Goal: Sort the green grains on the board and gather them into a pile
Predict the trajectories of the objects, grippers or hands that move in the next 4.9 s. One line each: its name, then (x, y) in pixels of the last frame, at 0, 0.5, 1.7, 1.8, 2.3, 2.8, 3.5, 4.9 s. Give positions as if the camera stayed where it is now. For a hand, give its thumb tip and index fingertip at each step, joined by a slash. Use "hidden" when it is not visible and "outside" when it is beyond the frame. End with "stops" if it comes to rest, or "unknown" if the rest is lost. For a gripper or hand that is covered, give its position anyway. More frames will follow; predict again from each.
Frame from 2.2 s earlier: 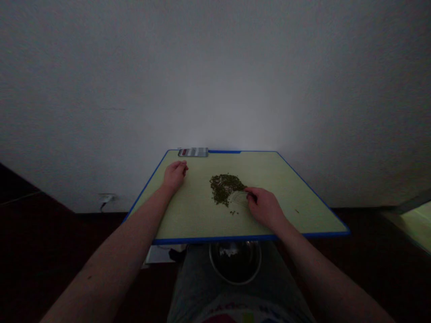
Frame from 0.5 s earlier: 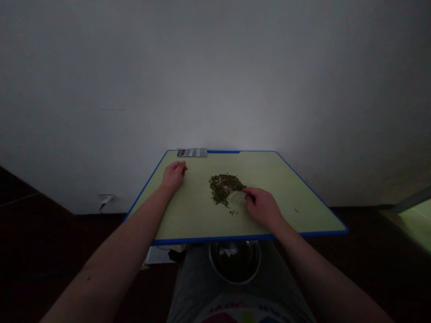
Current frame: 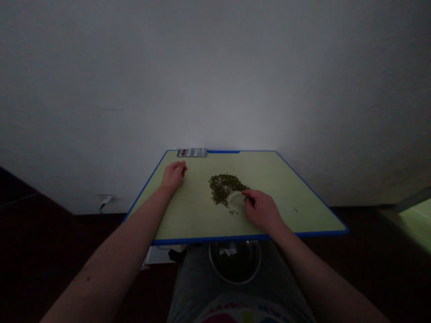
clear plastic protractor: (237, 200) (238, 198) (234, 197) (234, 197) (228, 199) (225, 209) (236, 221) (225, 211)
right hand: (248, 199)/(242, 193) (249, 196)/(243, 189) (242, 194)/(235, 189) (242, 194)/(235, 189) (236, 194)/(226, 190) (231, 203)/(221, 201) (245, 215)/(234, 211) (234, 206)/(224, 202)

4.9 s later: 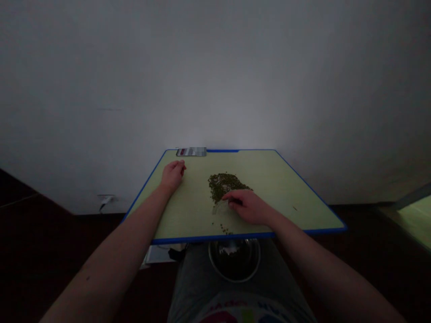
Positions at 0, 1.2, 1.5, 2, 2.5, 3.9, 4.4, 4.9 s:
clear plastic protractor: (223, 209) (233, 223) (237, 223) (246, 225) (244, 206) (238, 194) (245, 195) (238, 195)
right hand: (232, 204)/(222, 200) (239, 215)/(228, 213) (242, 216)/(232, 214) (251, 217)/(241, 216) (254, 205)/(247, 197) (247, 191)/(242, 184) (254, 194)/(250, 187) (247, 194)/(241, 187)

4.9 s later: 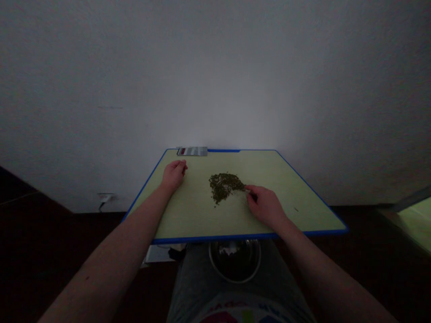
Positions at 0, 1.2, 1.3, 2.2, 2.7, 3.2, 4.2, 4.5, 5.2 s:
clear plastic protractor: (240, 196) (240, 195) (239, 195) (236, 198) (233, 197) (225, 197) (229, 215) (235, 219) (245, 224)
right hand: (249, 195)/(243, 187) (248, 193)/(243, 186) (248, 195)/(243, 188) (245, 196)/(238, 189) (241, 195)/(233, 189) (231, 194)/(222, 188) (236, 209)/(225, 205) (244, 213)/(232, 209) (253, 218)/(243, 214)

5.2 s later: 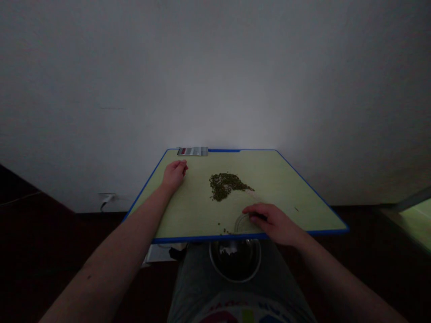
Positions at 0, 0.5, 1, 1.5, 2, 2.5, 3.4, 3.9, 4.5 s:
clear plastic protractor: (245, 223) (243, 221) (241, 224) (236, 215) (214, 219) (227, 224) (238, 225) (237, 218) (232, 224)
right hand: (253, 218)/(243, 213) (252, 215)/(242, 211) (249, 218)/(239, 214) (246, 209)/(236, 204) (220, 211)/(209, 209) (234, 216)/(223, 214) (248, 218)/(237, 214) (247, 213)/(237, 208) (242, 218)/(230, 213)

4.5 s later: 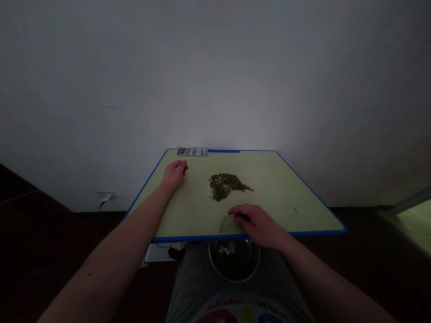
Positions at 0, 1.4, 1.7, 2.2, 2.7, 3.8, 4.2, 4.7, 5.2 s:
clear plastic protractor: (230, 224) (235, 198) (236, 198) (248, 196) (248, 195) (249, 197) (245, 197) stops
right hand: (240, 218)/(228, 213) (244, 199)/(236, 192) (244, 197)/(238, 190) (259, 196)/(253, 188) (258, 195)/(252, 187) (259, 197)/(253, 190) (256, 197)/(250, 189) stops

